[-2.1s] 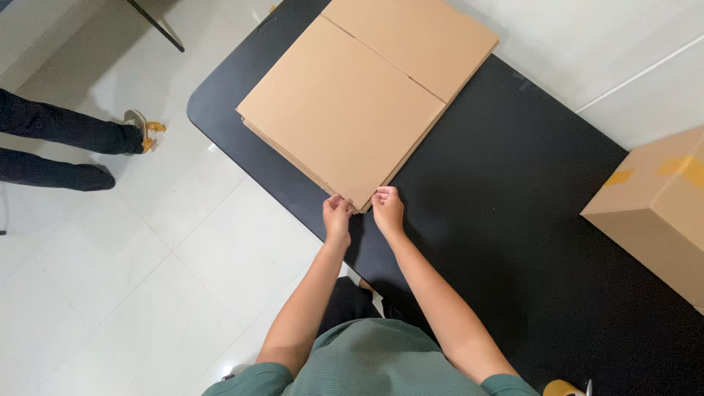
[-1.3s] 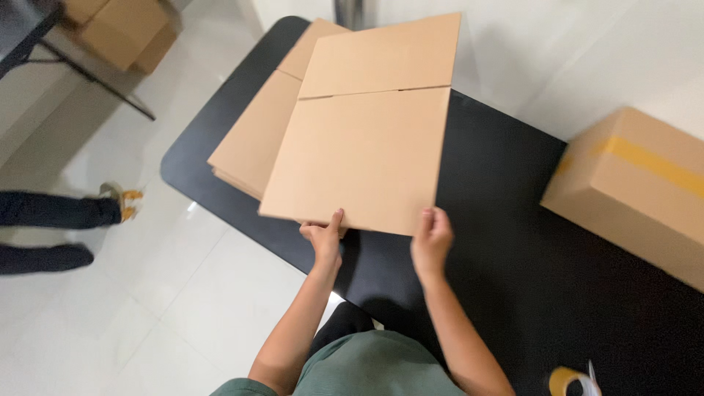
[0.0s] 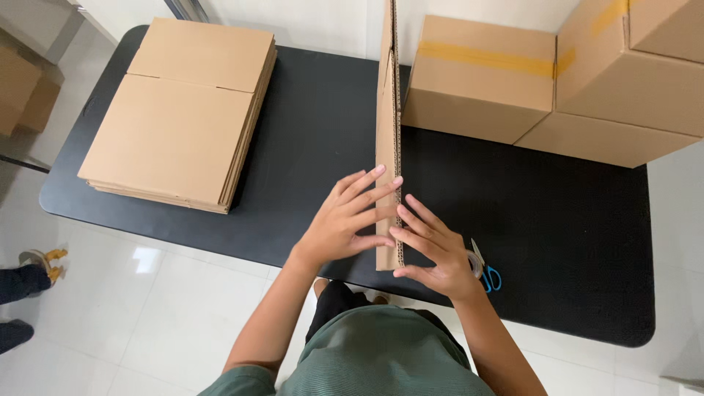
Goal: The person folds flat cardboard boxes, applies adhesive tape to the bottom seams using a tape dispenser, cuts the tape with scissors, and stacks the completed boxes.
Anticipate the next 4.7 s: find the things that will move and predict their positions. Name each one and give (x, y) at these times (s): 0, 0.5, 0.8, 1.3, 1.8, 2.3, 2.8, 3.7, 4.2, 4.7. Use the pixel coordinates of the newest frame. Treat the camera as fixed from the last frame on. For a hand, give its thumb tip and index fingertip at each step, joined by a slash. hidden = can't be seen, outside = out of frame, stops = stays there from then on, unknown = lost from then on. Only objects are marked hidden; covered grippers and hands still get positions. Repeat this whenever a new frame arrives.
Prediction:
brown cardboard box: (388, 143) (396, 153) (385, 155) (325, 185) (344, 175) (350, 167) (349, 172) (359, 180) (356, 171) (360, 179)
left hand: (403, 248)/(405, 211) (403, 249)/(405, 200) (397, 232)/(397, 205) (403, 261)/(400, 258) (378, 257)/(396, 250) (230, 177)/(247, 142) (202, 175)/(289, 196) (314, 202)/(318, 166) (375, 229)/(370, 184) (378, 224)/(361, 178)
right hand: (387, 272)/(391, 231) (398, 270)/(407, 230) (403, 269)/(416, 225) (456, 264)/(456, 213) (458, 271)/(466, 229) (470, 248)/(461, 229) (417, 218)/(403, 200) (412, 201)/(433, 166) (404, 116)/(407, 83) (391, 198)/(377, 174)

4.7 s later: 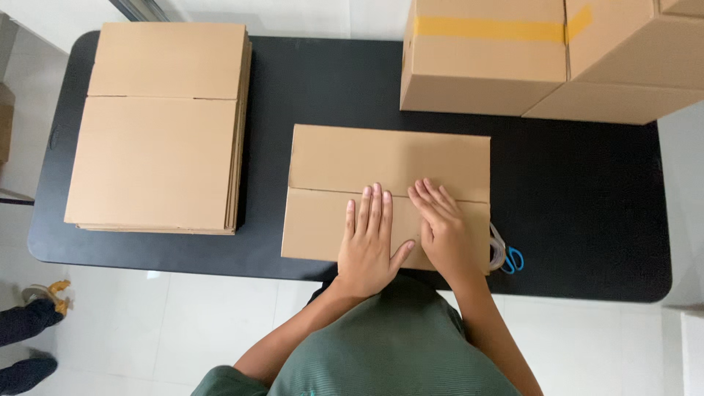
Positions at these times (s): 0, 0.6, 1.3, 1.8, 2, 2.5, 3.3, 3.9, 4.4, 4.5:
brown cardboard box: (387, 196) (395, 197) (403, 196) (394, 197) (392, 199) (388, 199) stops
roll of yellow-brown packing tape: (496, 253) (496, 253) (480, 250) (551, 204) (462, 187) (386, 171) (378, 173) (367, 170) stops
left hand: (415, 243)/(389, 195) (410, 228)/(405, 189) (413, 220)/(409, 186) (411, 217)/(407, 185) (409, 218)/(404, 185) (367, 206)/(366, 178) (368, 207)/(366, 176) (361, 205)/(357, 194) (353, 193)/(350, 176) (352, 192)/(348, 175)
right hand: (424, 211)/(405, 189) (433, 250)/(437, 218) (494, 263)/(490, 256) (548, 231)/(555, 220) (472, 221)/(476, 202) (385, 196)/(388, 188) (397, 167)/(385, 174) (366, 199)/(359, 181) stops

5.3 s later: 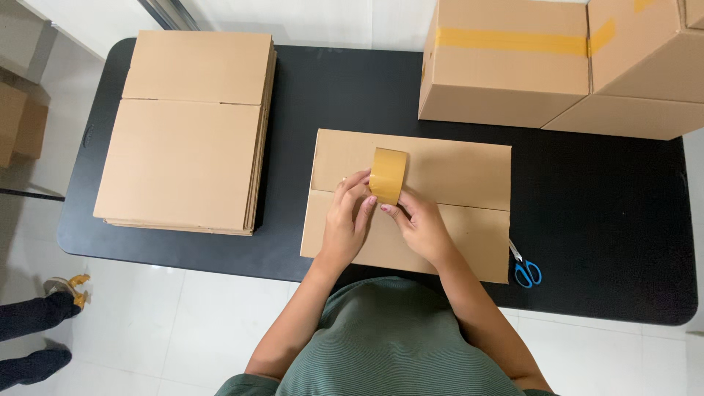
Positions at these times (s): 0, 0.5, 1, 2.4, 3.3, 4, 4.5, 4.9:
left hand: (374, 197)/(372, 194) (376, 198)/(372, 190) (378, 199)/(374, 188) (369, 189)/(364, 190) (368, 190)/(365, 192) (381, 196)/(376, 175) (377, 191)/(381, 190) (351, 180)/(349, 182)
right hand: (383, 202)/(375, 193) (385, 203)/(377, 193) (386, 200)/(378, 192) (384, 204)/(379, 196) (384, 203)/(379, 196) (384, 199)/(378, 193) (382, 200)/(380, 194) (386, 208)/(399, 187)

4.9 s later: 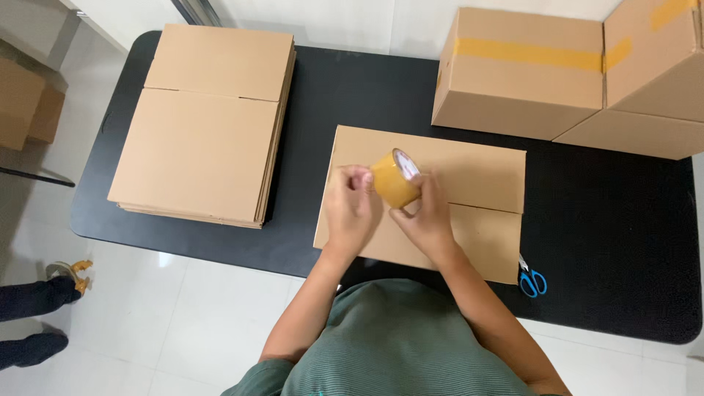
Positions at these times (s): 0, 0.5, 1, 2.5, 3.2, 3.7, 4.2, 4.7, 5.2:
roll of yellow-brown packing tape: (396, 179) (430, 186) (432, 194) (430, 198) (432, 200) (562, 230) (541, 231) (536, 229) (532, 226)
left hand: (369, 175)/(367, 177) (276, 177)/(278, 177) (282, 175)/(278, 180) (322, 194)/(315, 189) (366, 233)/(357, 144) (375, 230)/(363, 144) (385, 215)/(353, 161) (560, 285)/(521, 212) (496, 242)/(452, 206)
right hand: (399, 207)/(413, 186) (440, 192)/(437, 166) (439, 181)/(434, 154) (434, 196)/(423, 167) (452, 200)/(441, 169) (585, 222)/(575, 208) (561, 225)/(561, 213) (564, 225)/(562, 215) (554, 226)/(561, 214)

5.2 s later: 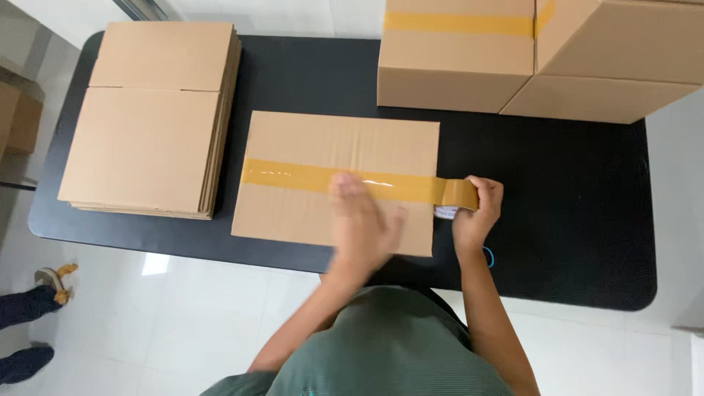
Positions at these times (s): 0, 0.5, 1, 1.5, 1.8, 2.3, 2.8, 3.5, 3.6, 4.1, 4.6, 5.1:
roll of yellow-brown packing tape: (458, 197) (451, 198) (444, 204) (442, 207) (437, 205) (436, 207) (503, 211) (501, 213) (500, 213) (516, 189) (485, 243) (431, 234)
blue-handled scissors: (488, 256) (488, 256) (488, 256) (488, 256) (477, 246) (469, 251) (475, 273) (472, 241) (469, 244) (456, 244) (466, 227) (467, 238)
left hand: (404, 213)/(357, 179) (448, 248)/(431, 191) (360, 190)/(319, 158) (362, 190)/(322, 159) (384, 202)/(364, 162) (441, 209)/(441, 188) (510, 209)/(510, 206) (507, 210)/(507, 206) (507, 210)/(507, 205) (522, 188)/(521, 182) (487, 262)/(492, 263) (432, 266)/(432, 261)
right hand: (470, 194)/(471, 181) (466, 207)/(464, 180) (459, 208)/(461, 188) (450, 212)/(463, 194) (479, 251)/(487, 243) (465, 262)/(477, 266) (485, 283)/(447, 278) (473, 243)/(459, 253) (467, 247)/(460, 256) (452, 247)/(448, 254) (462, 258)/(467, 258) (432, 226)/(451, 209)

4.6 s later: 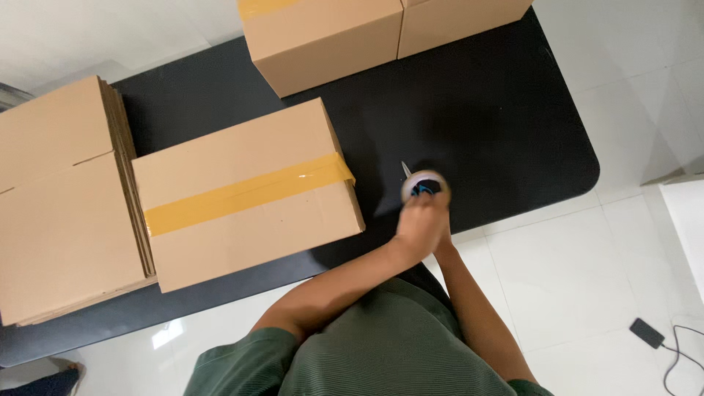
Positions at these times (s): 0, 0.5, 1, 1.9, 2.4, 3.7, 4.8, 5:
brown cardboard box: (248, 195) (248, 195) (248, 195) (247, 194) (248, 194) (237, 195) (208, 139) (230, 151)
roll of yellow-brown packing tape: (426, 189) (384, 199) (380, 200) (365, 202) (365, 202) hidden hidden hidden
left hand: (433, 207)/(438, 205) (397, 228)/(395, 224) (400, 229)/(386, 224) (352, 188)/(336, 155) (356, 194)/(331, 151) (285, 210)/(260, 174) (64, 251)/(69, 204) (63, 254)/(92, 219)
right hand: (419, 209)/(424, 207) (362, 197)/(372, 174) (373, 177)/(375, 174) (390, 162)/(390, 155) (360, 173)/(369, 163) (351, 174)/(339, 152) (367, 143)/(341, 143) (352, 162)/(339, 156)

